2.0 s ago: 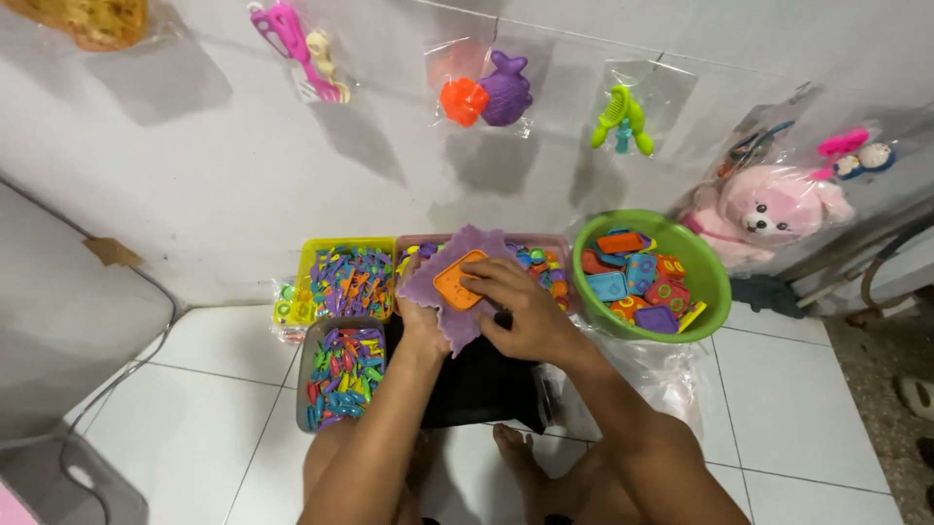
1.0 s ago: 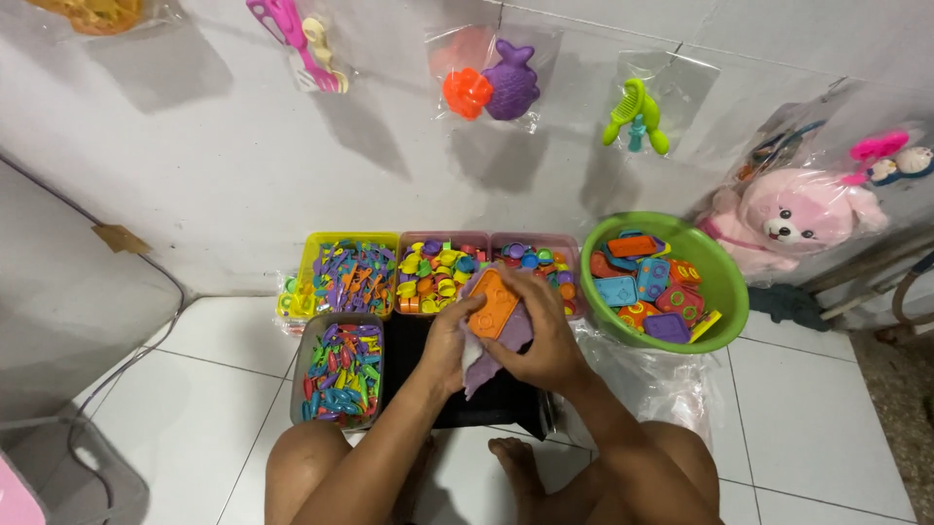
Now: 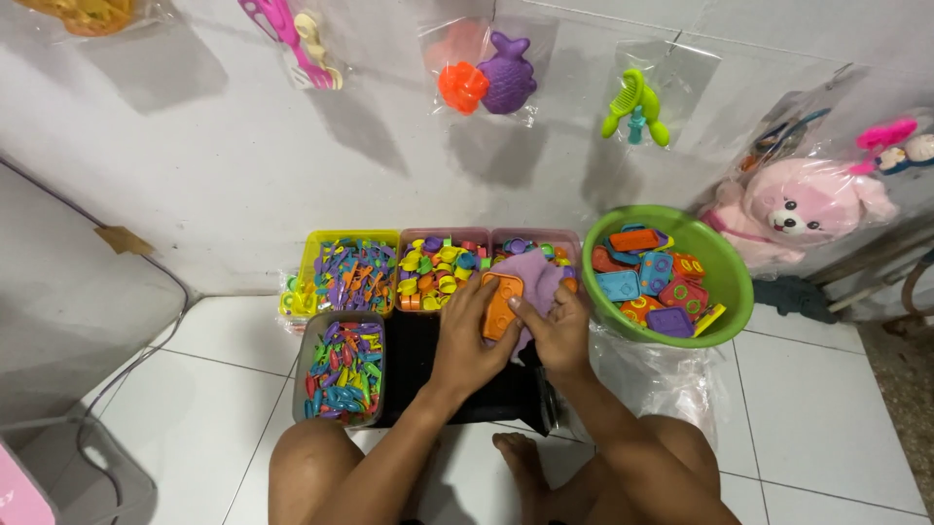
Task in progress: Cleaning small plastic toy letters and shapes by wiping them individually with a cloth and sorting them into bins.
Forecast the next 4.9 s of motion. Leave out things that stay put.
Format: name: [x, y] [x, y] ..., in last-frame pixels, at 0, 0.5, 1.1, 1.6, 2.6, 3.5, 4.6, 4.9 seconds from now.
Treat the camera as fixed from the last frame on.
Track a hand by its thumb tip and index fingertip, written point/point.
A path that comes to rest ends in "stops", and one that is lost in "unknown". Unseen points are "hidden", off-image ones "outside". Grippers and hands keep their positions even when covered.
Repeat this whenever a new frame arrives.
orange toy stove with purple burners: [501, 306] [497, 309] [502, 300] [429, 269] [488, 285] [477, 278] [496, 294] [499, 297]
purple and white wiping cloth: [531, 287] [527, 289] [538, 291] [474, 320] [498, 283] [507, 309] [524, 309] [526, 313]
left hand: [519, 325]/[497, 283] [504, 328]/[495, 284] [525, 342]/[488, 261] [380, 268]/[437, 258] [509, 328]/[479, 257] [507, 313]/[470, 260] [493, 303]/[480, 283] [480, 298]/[480, 289]
right hand: [516, 304]/[528, 297] [510, 308]/[520, 312] [524, 283]/[533, 276] [489, 321]/[500, 332] [506, 312]/[498, 312] [525, 314]/[519, 297] [495, 306]/[515, 280] [508, 299]/[527, 277]

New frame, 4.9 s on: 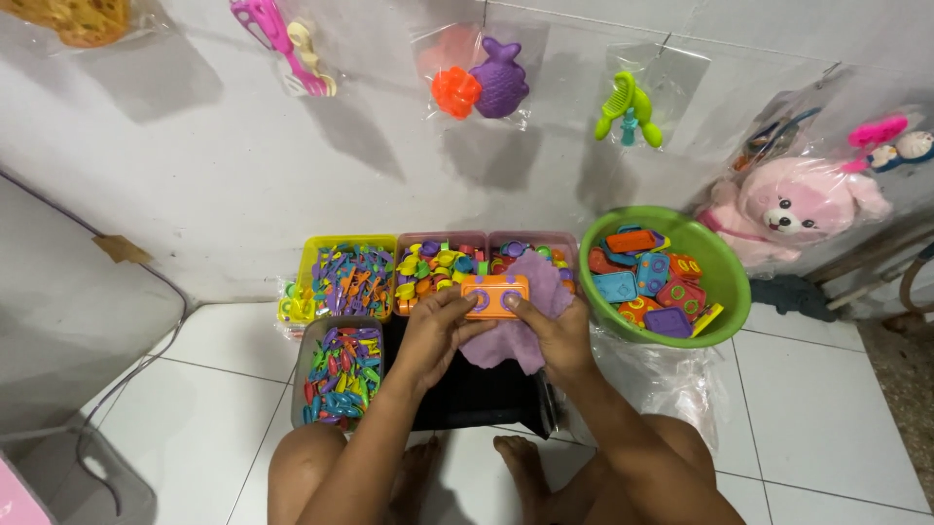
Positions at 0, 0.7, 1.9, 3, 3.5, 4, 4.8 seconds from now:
orange toy stove with purple burners: [495, 298] [483, 292] [474, 299] [466, 306] hidden hidden [458, 307]
purple and white wiping cloth: [521, 314] [522, 305] [497, 289] [505, 318] [463, 307] [469, 309] [478, 288]
left hand: [476, 299]/[476, 291] [479, 297]/[465, 281] [487, 315]/[485, 288] [483, 306]/[483, 276] [478, 328]/[472, 284] [469, 321]/[476, 294] [474, 317]/[483, 314]
right hand: [503, 299]/[522, 278] [502, 303]/[513, 282] [494, 314]/[483, 318] [525, 297]/[511, 305] [473, 336]/[458, 296] [475, 336]/[462, 297] [484, 317]/[472, 279]

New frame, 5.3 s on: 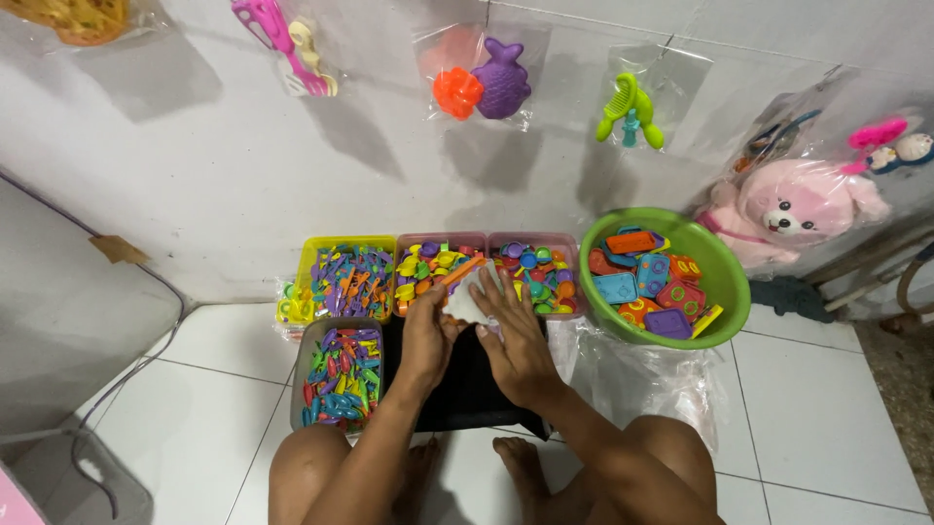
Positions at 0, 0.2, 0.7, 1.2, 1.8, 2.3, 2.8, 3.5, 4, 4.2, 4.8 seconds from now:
orange toy stove with purple burners: [460, 280] [468, 308] [461, 295] [451, 295] [441, 296] [451, 302] [456, 318] [437, 310] [460, 313] [452, 310] [429, 301]
purple and white wiping cloth: [470, 299] [480, 287] [479, 310] [464, 301] [464, 309] [491, 309] [476, 306] [462, 302] [481, 291] [463, 301] [462, 308]
left hand: [439, 288]/[454, 299] [453, 287]/[473, 298] [450, 271]/[459, 250] [448, 284]/[456, 269] [413, 285]/[455, 274] [418, 278]/[456, 267] [441, 294]/[460, 282] [416, 279]/[445, 276] [434, 284]/[467, 277] [427, 279]/[454, 268] [400, 281]/[432, 273]
right hand: [477, 325]/[466, 283] [485, 312]/[473, 271] [479, 318]/[476, 349] [470, 322]/[460, 281] [457, 335]/[439, 300] [507, 312]/[493, 307] [471, 320]/[468, 323] [468, 332]/[454, 316] [492, 311]/[477, 275] [472, 329]/[454, 299] [457, 345]/[441, 305]

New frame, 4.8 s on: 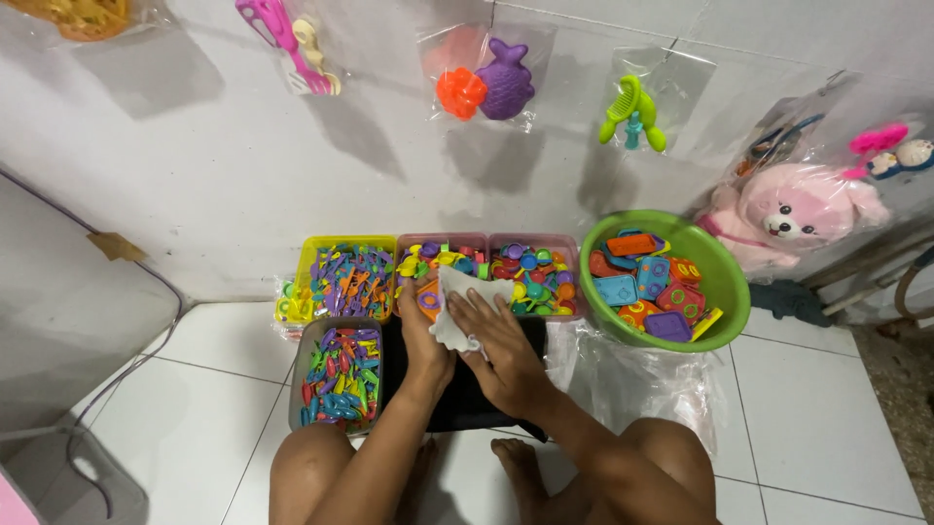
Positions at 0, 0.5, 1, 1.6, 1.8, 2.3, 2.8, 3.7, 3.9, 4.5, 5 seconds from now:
orange toy stove with purple burners: [432, 300] [435, 300] [438, 300] [463, 322] [465, 321] [442, 304] [442, 294] [463, 326] [468, 333] [475, 324] [480, 318]
purple and white wiping cloth: [466, 308] [451, 311] [465, 289] [466, 297] [472, 295] [464, 300] [458, 307] [480, 331] [482, 328] [490, 341] [541, 303]
left hand: [403, 280]/[435, 273] [410, 295]/[426, 281] [404, 274]/[442, 258] [431, 283]/[466, 277] [438, 283]/[471, 277] [403, 282]/[446, 263] [401, 290]/[444, 266] [440, 297]/[467, 272] [440, 297]/[468, 275] [453, 286]/[466, 268] [457, 281]/[487, 288]
right hand: [460, 346]/[445, 305] [453, 349]/[432, 313] [476, 317]/[463, 277] [481, 316]/[464, 286] [488, 311]/[474, 282] [473, 324]/[464, 291] [468, 331]/[455, 306] [485, 319]/[470, 290] [487, 317]/[472, 292] [502, 307]/[494, 310] [563, 274]/[553, 275]

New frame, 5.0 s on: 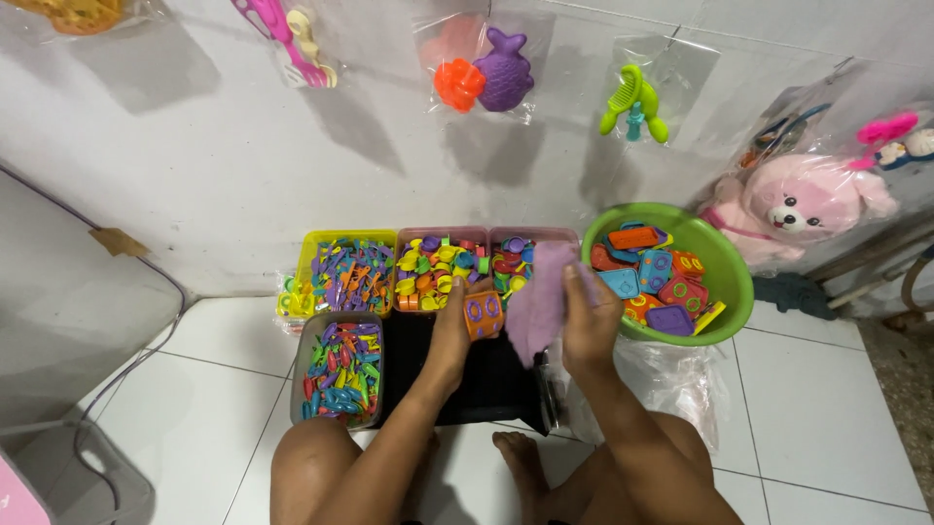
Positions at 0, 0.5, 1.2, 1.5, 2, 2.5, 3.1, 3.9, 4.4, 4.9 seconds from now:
orange toy stove with purple burners: [482, 314] [475, 314] [475, 304] [478, 308] [460, 295] [436, 302] [447, 309] [463, 319] [457, 316] [440, 304]
purple and white wiping cloth: [543, 299] [482, 282] [523, 305] [495, 279] [486, 287] [462, 306] [455, 307] [472, 308] [471, 299] [479, 309]
left hand: [459, 277]/[489, 283] [449, 275]/[478, 289] [436, 262]/[484, 263] [452, 278]/[480, 276] [423, 268]/[455, 254] [402, 270]/[445, 258] [405, 270]/[456, 270] [430, 289]/[464, 261] [422, 286]/[470, 276] [387, 273]/[444, 263]
right hand: [566, 269]/[556, 270] [490, 306]/[475, 293] [540, 285]/[533, 288] [501, 297]/[491, 284] [488, 312]/[480, 284] [462, 339]/[446, 307] [466, 338]/[446, 306] [484, 322]/[464, 288] [475, 320]/[464, 282] [486, 318]/[479, 292]

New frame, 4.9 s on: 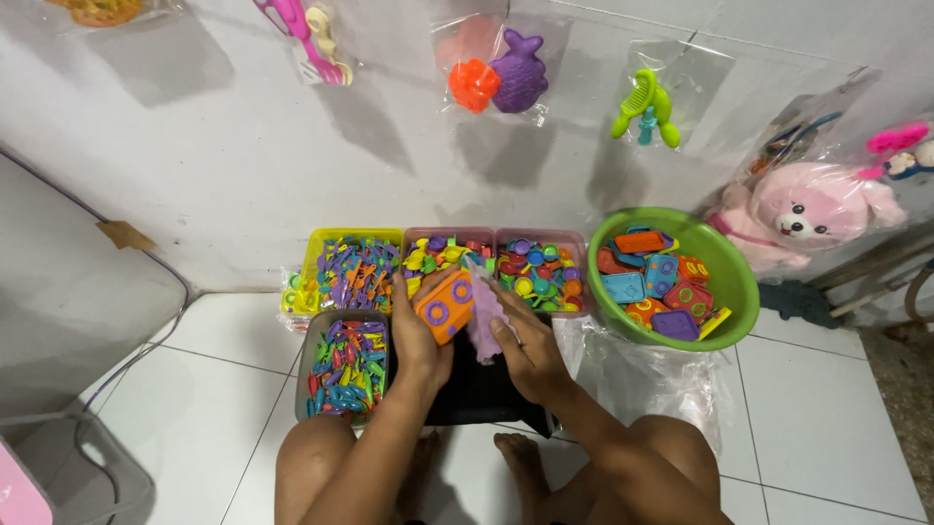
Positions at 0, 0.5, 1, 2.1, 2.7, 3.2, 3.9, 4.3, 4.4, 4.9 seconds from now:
orange toy stove with purple burners: [447, 305] [449, 307] [452, 300] [476, 300] [473, 293] [507, 354] [493, 361] [484, 364] stops
purple and white wiping cloth: [486, 311] [485, 298] [475, 301] [490, 274] [479, 274] [585, 264] [481, 329] [442, 333] [425, 328] [435, 329]
left hand: [395, 273]/[452, 264] [391, 275]/[457, 266] [413, 268]/[450, 269] [453, 273]/[488, 269] [463, 256]/[475, 251] [518, 372]/[505, 324] [454, 350]/[473, 321] [473, 286]/[465, 299] [454, 296]/[447, 315] [470, 306]/[450, 309]
right hand: [494, 321]/[487, 294] [487, 317]/[478, 281] [478, 322]/[467, 286] [487, 309]/[476, 279] [490, 305]/[475, 295] [621, 245]/[598, 267] [546, 283]/[526, 288] [533, 256]/[527, 243] [541, 255]/[540, 242] [542, 304]/[534, 291]

